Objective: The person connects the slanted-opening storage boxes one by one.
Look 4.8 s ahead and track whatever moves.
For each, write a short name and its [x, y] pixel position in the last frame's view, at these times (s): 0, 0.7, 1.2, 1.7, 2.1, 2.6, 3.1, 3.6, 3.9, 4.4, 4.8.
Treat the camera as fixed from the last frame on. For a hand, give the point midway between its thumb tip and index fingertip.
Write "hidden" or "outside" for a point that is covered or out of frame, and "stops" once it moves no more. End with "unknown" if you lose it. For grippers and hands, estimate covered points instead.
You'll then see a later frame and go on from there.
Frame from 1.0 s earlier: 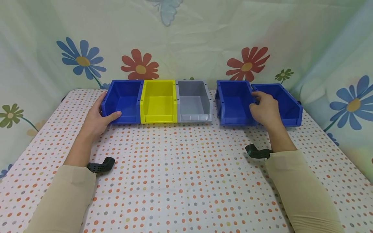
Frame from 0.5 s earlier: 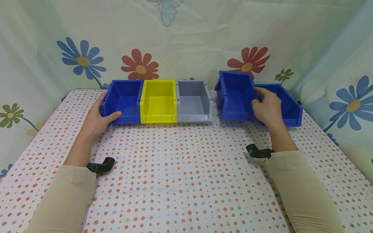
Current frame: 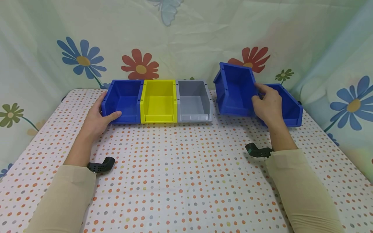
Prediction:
blue slanted-opening storage box: [238, 91] [233, 91] [230, 91] [229, 91] [230, 91] [230, 91] [230, 91] [230, 91] [230, 91] [229, 93] [229, 94]
right hand: [264, 89] [260, 89] [258, 86] [254, 85] [253, 81] [240, 83] [229, 87] [222, 92] stops

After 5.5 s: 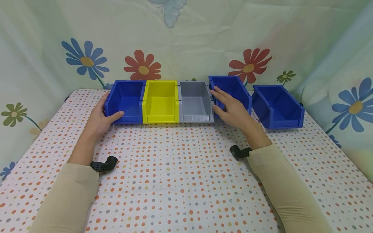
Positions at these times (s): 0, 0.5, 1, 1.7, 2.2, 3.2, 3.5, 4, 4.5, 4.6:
right hand: [220, 99] [220, 100] [220, 101] [218, 102] [224, 98] [263, 80] [281, 78] [309, 83] [308, 95] [307, 96]

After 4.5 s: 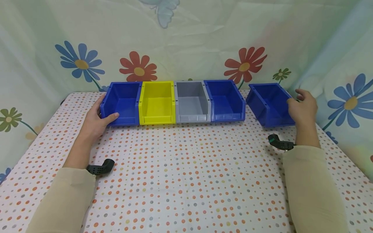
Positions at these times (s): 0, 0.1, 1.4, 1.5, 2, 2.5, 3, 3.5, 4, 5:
blue slanted-opening storage box: [273, 104] [273, 104] [273, 97] [272, 95] [268, 91] [264, 88] stops
right hand: [303, 92] [303, 94] [302, 96] [302, 95] [298, 91] [292, 88] [292, 87] stops

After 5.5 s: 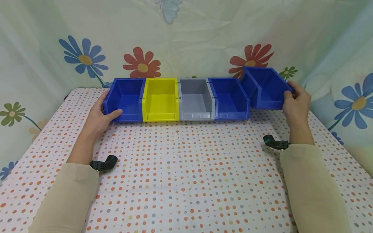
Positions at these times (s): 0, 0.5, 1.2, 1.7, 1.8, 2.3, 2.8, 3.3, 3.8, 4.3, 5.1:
right hand: [298, 84] [297, 76] [269, 80] [261, 87] [260, 87] [260, 87] [260, 88] [259, 89] [258, 90] [258, 92] [256, 95]

